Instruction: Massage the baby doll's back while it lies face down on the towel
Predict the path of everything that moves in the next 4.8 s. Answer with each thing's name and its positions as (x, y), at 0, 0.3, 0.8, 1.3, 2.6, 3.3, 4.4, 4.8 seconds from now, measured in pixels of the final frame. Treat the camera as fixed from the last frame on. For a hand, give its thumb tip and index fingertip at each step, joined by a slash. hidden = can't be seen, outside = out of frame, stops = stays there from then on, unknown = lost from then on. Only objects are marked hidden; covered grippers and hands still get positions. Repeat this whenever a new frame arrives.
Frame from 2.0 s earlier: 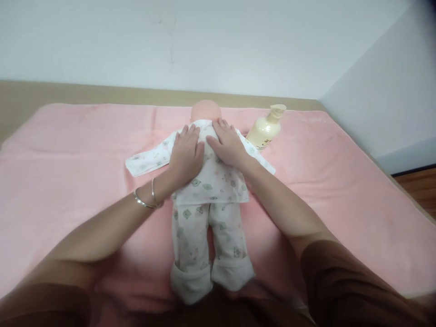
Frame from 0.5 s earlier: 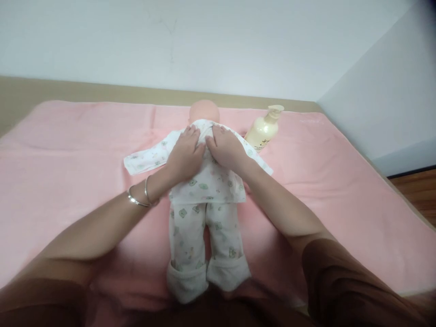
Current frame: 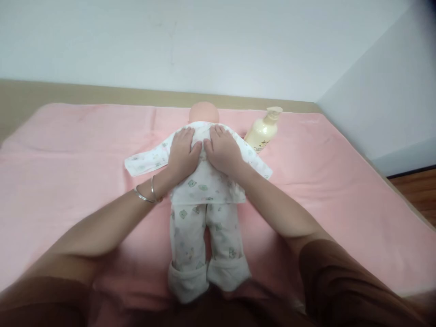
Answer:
left hand: (199, 143)/(197, 131) (199, 143)/(196, 132) (198, 143)/(196, 132) (198, 144)/(196, 132) (196, 143)/(196, 135) (197, 142)/(198, 144) (202, 148)/(201, 140) (196, 142)/(199, 139)
right hand: (208, 140)/(210, 131) (208, 141)/(211, 128) (208, 141)/(211, 128) (208, 141)/(211, 128) (204, 150)/(209, 139) (205, 146)/(210, 146) (208, 139)/(213, 129) (202, 153)/(204, 140)

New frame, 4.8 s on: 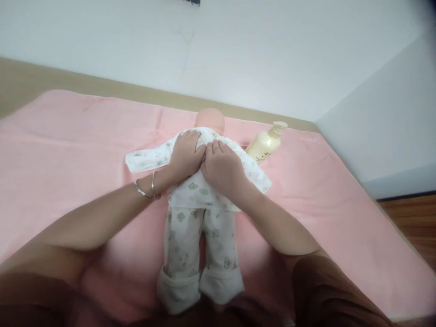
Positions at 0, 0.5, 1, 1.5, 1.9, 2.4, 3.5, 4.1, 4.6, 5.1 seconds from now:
left hand: (201, 144)/(204, 142) (202, 145)/(204, 139) (202, 144)/(203, 140) (202, 146)/(207, 145) (202, 146)/(204, 140) (201, 143)/(203, 135) (200, 144)/(203, 136) (200, 143)/(203, 135) (201, 145)/(202, 134) (247, 101)/(258, 99)
right hand: (206, 156)/(209, 144) (210, 146)/(214, 133) (210, 146)/(214, 133) (210, 149)/(213, 139) (212, 145)/(211, 141) (208, 153)/(212, 146) (207, 148)/(203, 135) (211, 145)/(206, 129) (166, 199)/(147, 179) (255, 103)/(255, 70)

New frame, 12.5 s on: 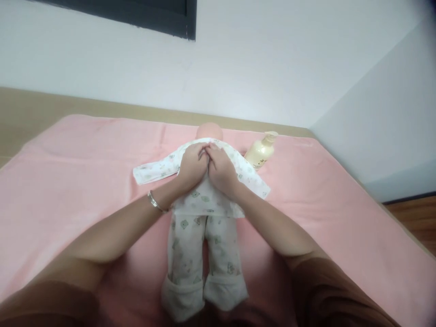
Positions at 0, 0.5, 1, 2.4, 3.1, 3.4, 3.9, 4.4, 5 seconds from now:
left hand: (203, 154)/(210, 146) (201, 154)/(205, 148) (201, 154)/(204, 148) (205, 157)/(201, 146) (207, 158)/(209, 159) (202, 151)/(204, 151) (203, 151)/(202, 145) (205, 153)/(206, 149) (205, 152)/(206, 154)
right hand: (211, 158)/(202, 146) (202, 170)/(199, 153) (203, 169)/(199, 151) (210, 155)/(216, 141) (213, 152)/(220, 145) (211, 160)/(213, 155) (208, 155)/(214, 143) (214, 150)/(220, 143) (212, 154)/(211, 149)

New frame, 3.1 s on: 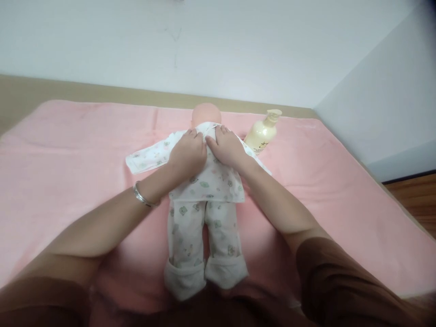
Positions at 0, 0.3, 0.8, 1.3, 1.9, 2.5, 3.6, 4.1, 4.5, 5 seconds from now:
left hand: (202, 142)/(205, 143) (197, 135)/(200, 135) (198, 135)/(197, 129) (200, 137)/(201, 133) (201, 136)/(202, 139) (196, 130)/(200, 137) (200, 139)/(202, 141) (200, 136)/(200, 137) (199, 136)/(200, 136) (199, 140)/(201, 142)
right hand: (209, 136)/(216, 128) (206, 144)/(209, 140) (203, 139)/(210, 126) (210, 133)/(217, 126) (207, 138)/(207, 133) (206, 139)/(208, 140) (209, 136)/(212, 136) (208, 136)/(210, 129) (208, 136)/(210, 131) (208, 136)/(210, 133)

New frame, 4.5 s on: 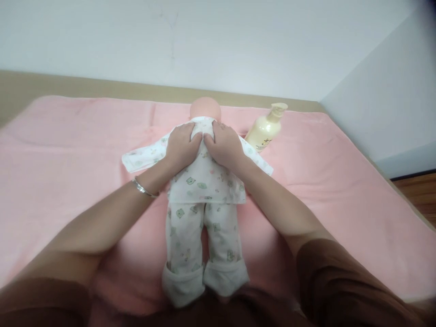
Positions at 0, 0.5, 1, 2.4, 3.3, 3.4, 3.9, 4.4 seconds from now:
right hand: (207, 133)/(209, 128) (206, 134)/(209, 130) (206, 132)/(210, 127) (205, 133)/(208, 128) (206, 132)/(207, 125) (209, 129)/(204, 125) (210, 129)/(203, 112) (207, 135)/(200, 127)

